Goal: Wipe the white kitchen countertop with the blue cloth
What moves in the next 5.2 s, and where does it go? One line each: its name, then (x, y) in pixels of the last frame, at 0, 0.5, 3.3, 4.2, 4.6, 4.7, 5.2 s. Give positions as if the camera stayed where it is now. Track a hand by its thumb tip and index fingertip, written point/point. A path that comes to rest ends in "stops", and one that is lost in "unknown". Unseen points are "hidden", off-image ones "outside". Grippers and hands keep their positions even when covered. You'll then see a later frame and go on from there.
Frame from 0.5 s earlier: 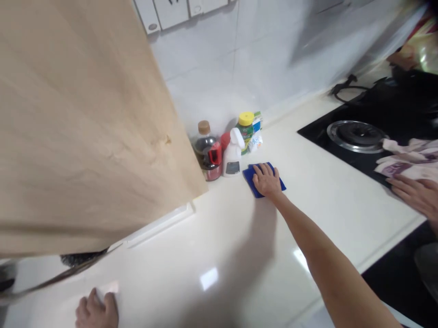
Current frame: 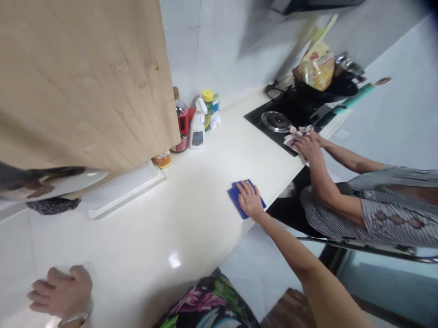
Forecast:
blue cloth: (246, 199) (222, 235) (170, 207) (192, 221) (179, 200) (173, 202) (120, 250)
right hand: (239, 195)/(237, 184) (213, 230)/(213, 215) (162, 203)/(164, 191) (184, 217)/(186, 203) (173, 193)/(180, 183) (165, 197)/(173, 186) (107, 254)/(109, 234)

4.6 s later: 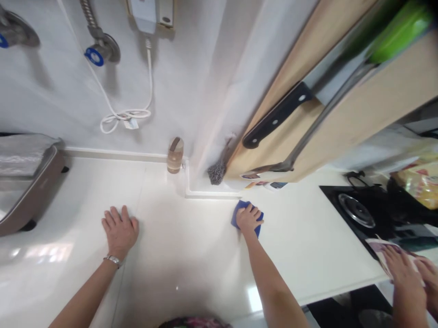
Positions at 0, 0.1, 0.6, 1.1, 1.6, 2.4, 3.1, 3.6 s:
blue cloth: (247, 219) (242, 217) (191, 227) (184, 244) (174, 247) (166, 194) (168, 192) (161, 253)
left hand: (134, 219)/(124, 206) (134, 219)/(124, 207) (132, 221)/(123, 209) (166, 230)/(163, 216) (190, 255)/(187, 235) (177, 195)/(177, 184) (178, 194)/(178, 183) (177, 260)/(178, 240)
right hand: (245, 210)/(252, 206) (238, 209)/(245, 204) (183, 223)/(189, 209) (232, 264)/(232, 249) (239, 279)/(240, 263) stops

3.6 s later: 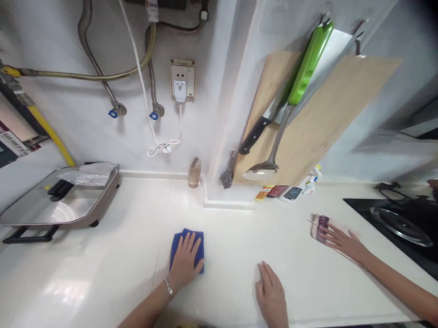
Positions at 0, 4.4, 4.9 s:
blue cloth: (187, 251) (23, 269) (43, 289)
left hand: (200, 259)/(201, 240) (39, 253)/(24, 253) (63, 272)/(52, 266)

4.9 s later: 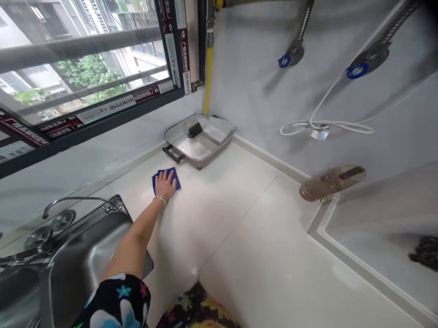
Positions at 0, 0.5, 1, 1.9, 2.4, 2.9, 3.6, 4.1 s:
blue cloth: (166, 181) (234, 233) (267, 235) (290, 207) (278, 185) (284, 180) (303, 284) outside
left hand: (176, 180)/(173, 172) (245, 244)/(253, 229) (276, 248)/(287, 237) (305, 214)/(310, 204) (291, 191)/(293, 181) (297, 186)/(299, 177) (313, 298)/(332, 288) outside

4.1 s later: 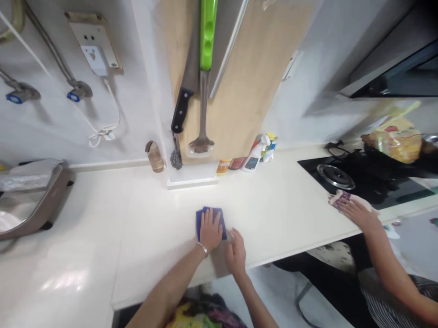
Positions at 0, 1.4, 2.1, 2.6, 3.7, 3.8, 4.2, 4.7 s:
blue cloth: (211, 224) (239, 190) (234, 185) (208, 213) (167, 209) (155, 213) stops
left hand: (220, 226)/(219, 213) (152, 226)/(138, 219) (152, 226)/(137, 222) (151, 228)/(137, 224) (115, 235)/(103, 230) (114, 235)/(103, 230) (114, 233)/(102, 226) (134, 221)/(125, 212)
right hand: (232, 245)/(231, 233) (234, 190)/(234, 182) (229, 185)/(229, 177) (200, 216)/(200, 204) (157, 213)/(160, 200) (145, 219)/(146, 206) (183, 235)/(176, 220) (221, 250)/(215, 237)

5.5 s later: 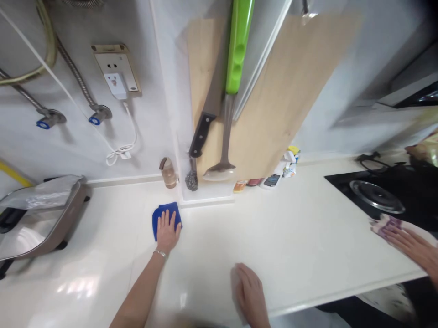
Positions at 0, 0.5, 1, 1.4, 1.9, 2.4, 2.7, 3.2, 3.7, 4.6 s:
blue cloth: (167, 221) (169, 198) (171, 226) (200, 261) (207, 245) (212, 217) (215, 217) (213, 220) (212, 221) (268, 248)
left hand: (178, 224)/(174, 213) (178, 201)/(177, 192) (181, 231)/(179, 218) (208, 274)/(213, 255) (219, 257)/(222, 239) (226, 221)/(223, 208) (209, 227)/(210, 214) (149, 250)/(142, 241) (148, 252)/(141, 242) (163, 237)/(153, 229)
right hand: (241, 285)/(236, 269) (242, 283)/(236, 269) (243, 284)/(236, 269) (243, 283)/(236, 269) (244, 283)/(237, 268) (247, 284)/(237, 267) (246, 285)/(237, 269) (223, 239)/(217, 226) (207, 225)/(203, 215) (263, 250)/(261, 233)

